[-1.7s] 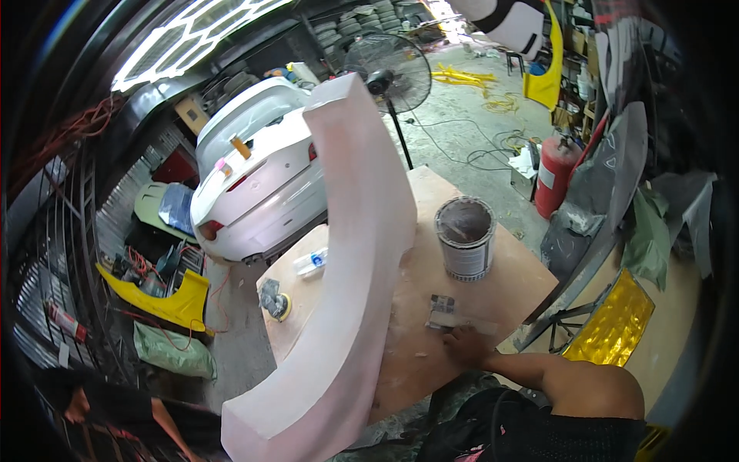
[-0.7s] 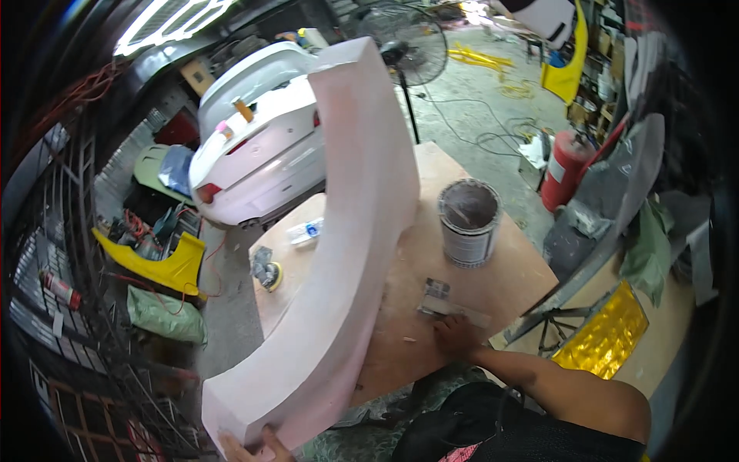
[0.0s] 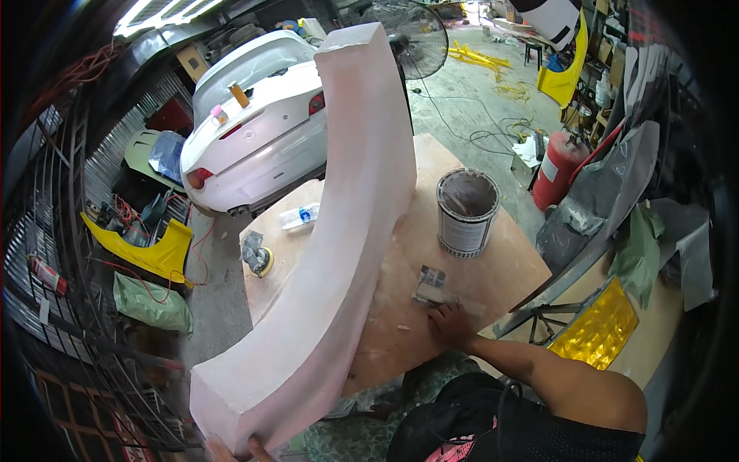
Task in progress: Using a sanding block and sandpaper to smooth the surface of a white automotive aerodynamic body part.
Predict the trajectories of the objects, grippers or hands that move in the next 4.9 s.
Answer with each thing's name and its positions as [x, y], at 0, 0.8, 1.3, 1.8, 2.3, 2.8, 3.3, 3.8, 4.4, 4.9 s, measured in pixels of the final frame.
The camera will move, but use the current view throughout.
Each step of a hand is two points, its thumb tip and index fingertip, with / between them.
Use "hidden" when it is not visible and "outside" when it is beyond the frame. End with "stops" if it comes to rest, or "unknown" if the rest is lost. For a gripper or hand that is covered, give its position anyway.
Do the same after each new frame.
white curved aerodynamic body part: [344, 243] [348, 236] [329, 292] [333, 264] [322, 303] [303, 330] [285, 375] stops
wooden sanding block with sandpaper: [432, 289] [432, 289] [432, 289] [432, 289] [432, 289] [432, 287] [412, 319] [367, 425] [367, 428] [366, 433]
left hand: [251, 439]/[217, 442] [242, 436]/[208, 443] [262, 435]/[226, 443] [253, 437]/[221, 443] [243, 435]/[214, 441] [249, 435]/[210, 441] outside [359, 427]/[341, 420] [364, 432]/[347, 425] [367, 439]/[348, 431]
right hand: [433, 324]/[431, 314] [429, 327]/[428, 318] [439, 318]/[438, 310] [437, 320]/[436, 312] [445, 314]/[444, 304] [441, 298]/[442, 266] [417, 323]/[410, 312] [376, 398]/[359, 411] [390, 420]/[381, 428] [390, 421]/[380, 436]

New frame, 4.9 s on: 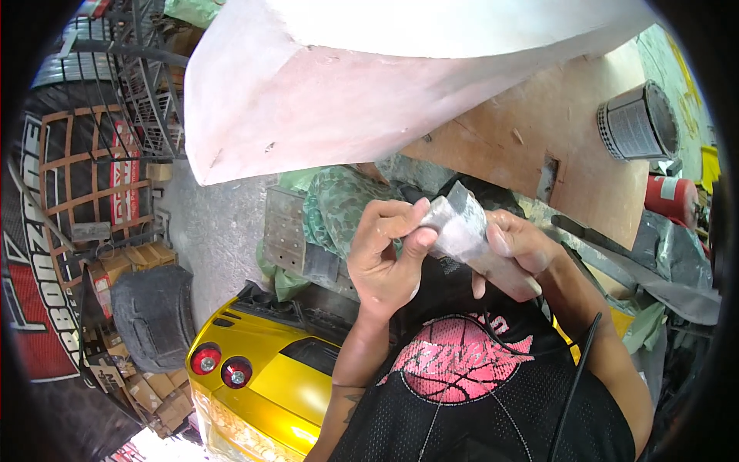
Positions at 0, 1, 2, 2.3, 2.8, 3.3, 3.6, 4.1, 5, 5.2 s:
white curved aerodynamic body part: [406, 64] [406, 64] [408, 58] [392, 68] [380, 69] [378, 78] [375, 76] [381, 78] [360, 90] [368, 83]
wooden sanding block with sandpaper: [464, 231] [409, 329] [186, 178] [185, 150] [181, 154] [185, 180] [191, 190] [197, 141] [201, 180] [222, 119]
left hand: [437, 236]/[421, 206] [405, 343]/[404, 295] [197, 188]/[172, 173] [197, 167]/[179, 152] [189, 176]/[182, 153] [188, 178]/[181, 157] [195, 181]/[187, 158] [210, 158]/[198, 135] [216, 180]/[209, 150] [217, 158]/[221, 114]
right hand: [497, 235]/[444, 239] [453, 308]/[415, 323] outside outside outside/[365, 7] outside/[366, 7] outside/[374, 7] [280, 35]/[293, 12] [256, 21]/[241, 40] [253, 30]/[243, 44]

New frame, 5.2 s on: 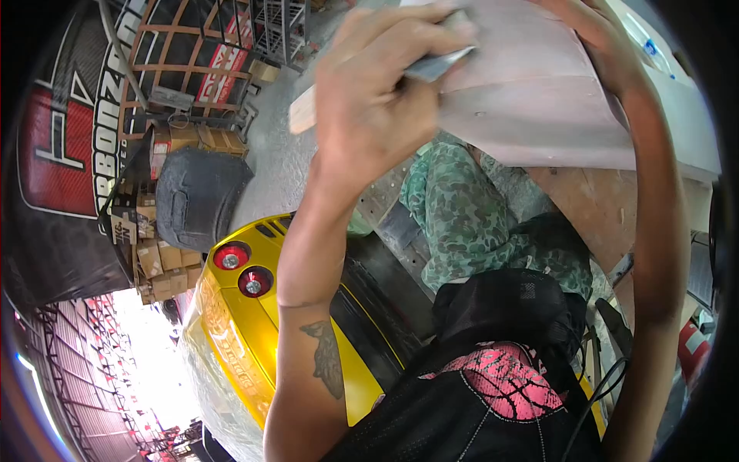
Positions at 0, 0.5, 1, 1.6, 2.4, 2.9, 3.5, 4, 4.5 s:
wooden sanding block with sandpaper: [439, 52] [415, 87] [338, 105] [377, 96] [416, 101] [459, 65] [381, 63] [380, 87] [379, 40]
left hand: [406, 83]/[445, 48] [422, 90]/[440, 60] [350, 123]/[355, 95] [400, 92]/[426, 68] [408, 117]/[455, 81] [416, 89]/[442, 64] [398, 63]/[406, 36] [382, 74]/[389, 53] [393, 63]/[396, 39]
right hand: [520, 3]/[487, 2] outside outside outside outside outside outside outside outside

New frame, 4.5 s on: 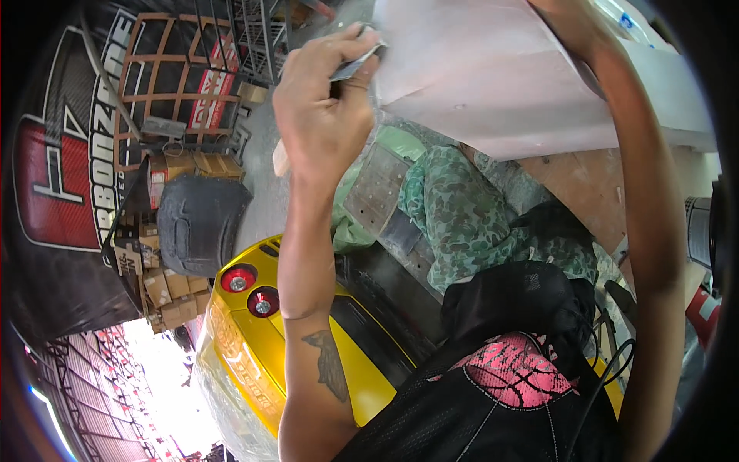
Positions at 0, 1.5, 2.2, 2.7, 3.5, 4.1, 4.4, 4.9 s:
white curved aerodynamic body part: [531, 87] [574, 69] [574, 69] [574, 69] [574, 69] [574, 69] [584, 89] [581, 96]
wooden sanding block with sandpaper: [358, 55] [426, 196] [454, 196] [472, 219] [433, 330] [535, 289] [467, 36] [434, 30]
left hand: [374, 76]/[374, 53] [404, 230]/[373, 207] [443, 222]/[401, 194] [456, 233]/[422, 214] [383, 375]/[407, 318] [387, 302]/[362, 170] [505, 129]/outside [505, 104]/[420, 2]
right hand: outside [479, 226]/[447, 145] [499, 252]/[477, 241] [504, 241]/[488, 251] [475, 316]/[430, 330] [526, 313]/[533, 259] [502, 67]/[483, 27] [506, 55]/[436, 38]

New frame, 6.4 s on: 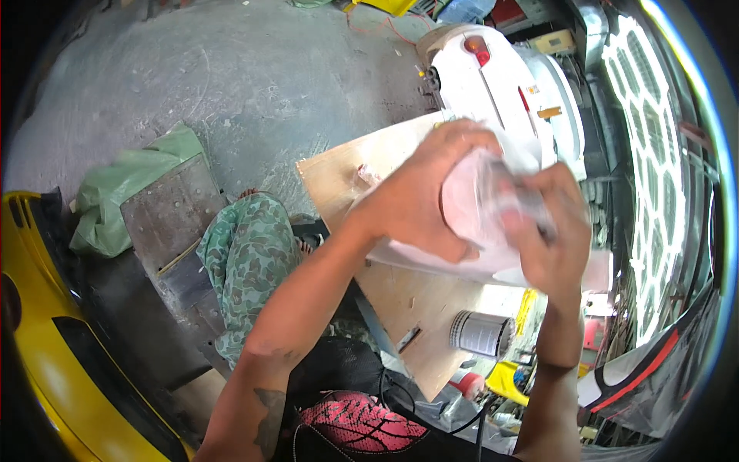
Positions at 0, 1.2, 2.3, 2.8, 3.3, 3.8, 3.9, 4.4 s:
white curved aerodynamic body part: [491, 252] [484, 250] [473, 246] [459, 228] [481, 254] [483, 256] stops
wooden sanding block with sandpaper: [508, 199] [501, 174] [499, 225] [492, 241] [496, 191] [504, 187] [503, 183] [511, 208]
left hand: [460, 247]/[495, 150] [461, 246]/[490, 148] [450, 261]/[493, 172] [446, 263]/[495, 173] [453, 261]/[488, 162] [454, 258]/[482, 138] [454, 253]/[483, 137] [460, 259]/[498, 166]
right hand: [505, 225]/[511, 198] [507, 208]/[503, 178] [489, 267]/[495, 233] [480, 275]/[490, 241] [484, 238]/[492, 203] [491, 226]/[501, 190] [491, 230]/[502, 197] [497, 216]/[511, 200]

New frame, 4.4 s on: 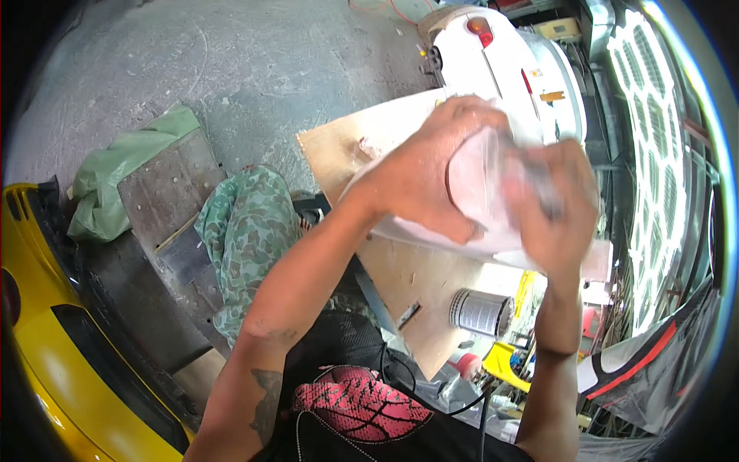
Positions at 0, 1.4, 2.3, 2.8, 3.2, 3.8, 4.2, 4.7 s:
white curved aerodynamic body part: [491, 229] [484, 199] [483, 207] [491, 229] [492, 220] [488, 221] [490, 223] [480, 221]
wooden sanding block with sandpaper: [517, 176] [502, 197] [504, 209] [510, 163] [511, 151] [509, 193] [517, 168] [503, 192]
left hand: [464, 228]/[503, 134] [455, 234]/[489, 93] [461, 228]/[490, 101] [461, 229]/[487, 95] [461, 219]/[482, 91] [457, 224]/[489, 95] stops
right hand: [503, 183]/[517, 168] [496, 181]/[511, 174] [497, 194]/[507, 165] [499, 206]/[508, 169] [506, 181]/[513, 154] [503, 196]/[501, 167] [499, 173]/[508, 146] [499, 182]/[502, 150]

